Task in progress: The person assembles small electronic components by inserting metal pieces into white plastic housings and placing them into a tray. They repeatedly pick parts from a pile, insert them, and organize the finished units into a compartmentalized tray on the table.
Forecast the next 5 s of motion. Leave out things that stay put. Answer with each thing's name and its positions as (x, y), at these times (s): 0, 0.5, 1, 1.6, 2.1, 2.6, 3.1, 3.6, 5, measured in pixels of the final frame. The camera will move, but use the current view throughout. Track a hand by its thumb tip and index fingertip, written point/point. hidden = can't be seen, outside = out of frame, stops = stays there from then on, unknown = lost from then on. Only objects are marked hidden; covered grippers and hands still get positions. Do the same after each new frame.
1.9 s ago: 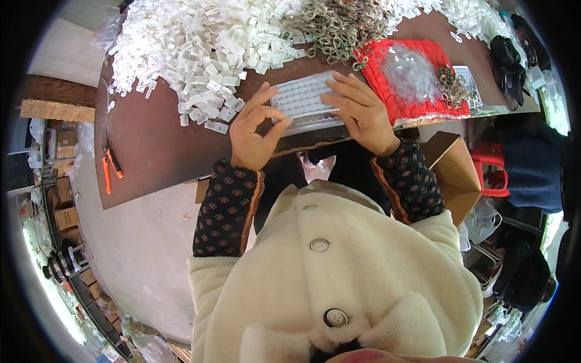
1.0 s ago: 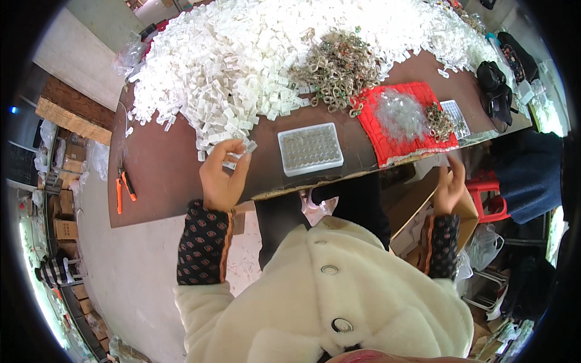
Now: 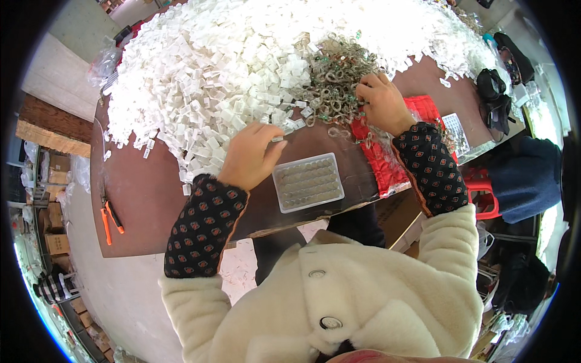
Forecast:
pile of white plastic housings: (213, 73) (213, 73) (213, 73) (213, 73) (213, 73) (213, 73) (213, 73) (242, 68) (200, 95)
pile of coiled LED wires: (339, 80) (350, 73) (342, 88) (332, 91) (346, 92) (339, 95) (348, 98) (320, 110) (320, 110)
left hand: (281, 144)/(280, 136) (282, 115)/(284, 108) (288, 110)/(282, 108) (289, 99)/(285, 98) (340, 123)/(337, 112) (303, 143)/(302, 138) (264, 118)/(263, 111) (216, 10)/(195, 3) (119, 83)/(106, 90)
right hand: (369, 103)/(362, 96) (303, 99)/(297, 90) (337, 69)/(337, 66) (306, 37)/(309, 34) (339, 63)/(343, 56) (331, 57)/(330, 46) (341, 90)/(346, 63) (238, 9)/outside (227, 69)/(229, 40)

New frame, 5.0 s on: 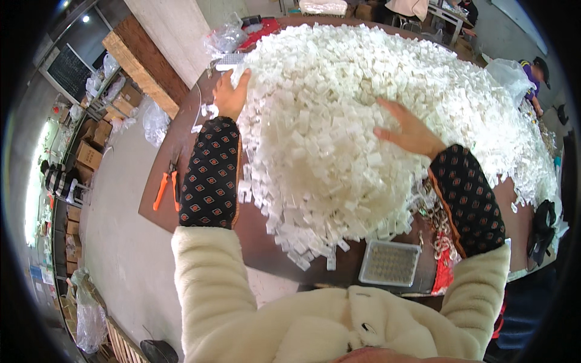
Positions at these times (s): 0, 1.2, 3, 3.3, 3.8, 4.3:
pile of white plastic housings: (331, 136) (325, 136) (333, 143) (331, 156) (334, 170) (372, 167)
left hand: (250, 71)/(230, 69) (229, 100)/(211, 103) (319, 237)/(337, 236) (282, 215)/(260, 191) (248, 156)/(241, 148) (254, 256)/(254, 254)
right hand: (374, 131)/(378, 99) (374, 137)/(380, 118) (396, 298)/(406, 279) (368, 320)/(371, 306) (360, 316)/(360, 302) (310, 295)/(304, 292)

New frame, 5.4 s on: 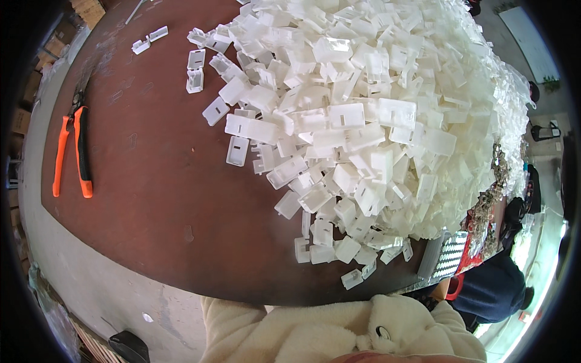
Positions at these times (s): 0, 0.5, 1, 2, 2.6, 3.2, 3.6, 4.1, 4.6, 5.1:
clear plastic bag: hidden hidden (224, 279) (187, 297) (273, 305) (350, 296) (325, 290) (329, 299) (333, 311) (348, 319)
left hand: (220, 156)/(218, 155) (212, 189)/(211, 191) (231, 297)/(227, 309) (190, 324)/(184, 315) (285, 306)/(291, 296) (310, 292)/(317, 286) (254, 290)/(240, 278) (255, 300)/(254, 289) (262, 302)/(277, 304) (239, 306)/(250, 304)
right hand: (344, 298)/(338, 300) (331, 291)/(325, 294) (311, 278)/(301, 266) (295, 284)/(288, 262) (316, 307)/(308, 272) (367, 285)/(365, 278) (380, 284)/(379, 280) (376, 289)/(372, 283) (387, 284)/(372, 300) (407, 271)/(401, 292)

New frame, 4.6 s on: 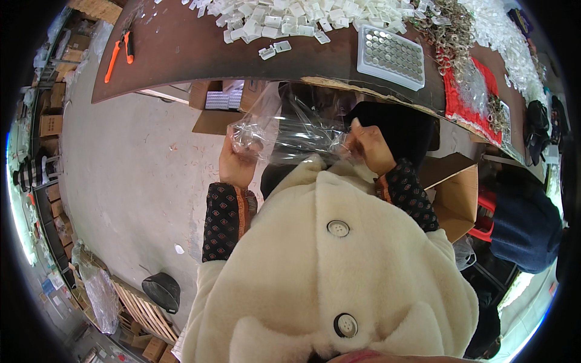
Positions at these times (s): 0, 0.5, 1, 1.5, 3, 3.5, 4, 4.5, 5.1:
clear plastic bag: (292, 132) (304, 135) (308, 127) (287, 135) (166, 19) (164, 13) (173, 6) stops
white hinged plastic housing: (274, 50) (274, 50) (274, 50) (274, 50) (274, 50) (274, 50) (276, 49) (368, 103) (400, 106)
left hand: (234, 132)/(246, 133) (210, 123)/(221, 126) (299, 157)/(304, 149) (307, 174)/(304, 170) (223, 26)/(209, 15) (218, 17)/(209, 9) (266, 46)/(260, 37) (362, 112)/(355, 97) (391, 108)/(394, 102)
right hand: (356, 117)/(349, 142) (381, 108)/(378, 131) (380, 113)/(364, 122) (325, 166)/(304, 149) (151, 31)/(152, 18) outside (390, 101)/(378, 89) (386, 103)/(382, 89) (437, 93)/(439, 86)

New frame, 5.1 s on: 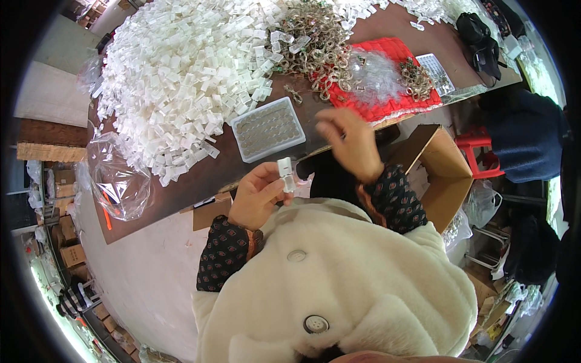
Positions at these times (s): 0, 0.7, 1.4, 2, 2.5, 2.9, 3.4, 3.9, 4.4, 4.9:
white hinged plastic housing: (287, 174) (251, 162) (236, 149) (225, 162) (226, 168) (219, 164) (222, 163) (233, 163) (246, 162) (263, 151)
coiled LED wire with circuit board: hidden (335, 54) (272, 140) (259, 163) (254, 173) (249, 176) (252, 184) (254, 185) (263, 186) (278, 179)
left hand: (280, 181)/(284, 170) (252, 173)/(256, 159) (241, 160)/(247, 145) (234, 172)/(227, 155) (242, 177)/(230, 165) (237, 175)/(220, 169) (232, 176)/(221, 172) (236, 177)/(234, 172) (242, 175)/(245, 165) (260, 166)/(259, 156)
right hand: (321, 129)/(321, 120) (328, 60)/(329, 51) (266, 151)/(258, 137) (259, 157)/(245, 149) (252, 171)/(239, 162) (249, 175)/(235, 164) (247, 173)/(243, 162) (273, 179)/(263, 167) (303, 135)/(296, 127) (286, 151)/(281, 145)

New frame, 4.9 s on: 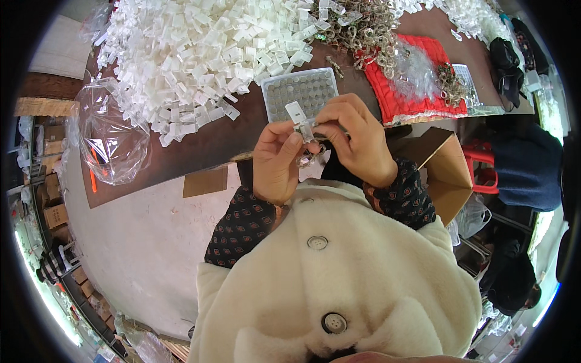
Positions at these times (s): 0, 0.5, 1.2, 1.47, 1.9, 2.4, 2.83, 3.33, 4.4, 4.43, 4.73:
white hinged plastic housing: (300, 121) (298, 124) (288, 125) (289, 125) (289, 125) (290, 129) (282, 133) (283, 145) (308, 145) stops
coiled LED wire with circuit board: (310, 156) (309, 162) (301, 159) (302, 158) (304, 158) (300, 167) (289, 174) (282, 179) (309, 172) stops
left hand: (293, 137)/(292, 126) (291, 142)/(292, 133) (280, 136)/(283, 131) (281, 138)/(282, 130) (284, 138)/(282, 130) (284, 144)/(283, 136) (273, 145)/(275, 140) (265, 142)/(276, 136) (295, 141)/(299, 146) stops
right hand: (325, 127)/(324, 118) (321, 135)/(307, 130) (339, 108)/(334, 99) (333, 113)/(325, 104) (326, 117)/(323, 109) (308, 138)/(302, 132) (296, 139)/(292, 118) (291, 156)/(283, 145) (404, 97)/(407, 93) (406, 95)/(408, 92) (413, 87)/(412, 82)

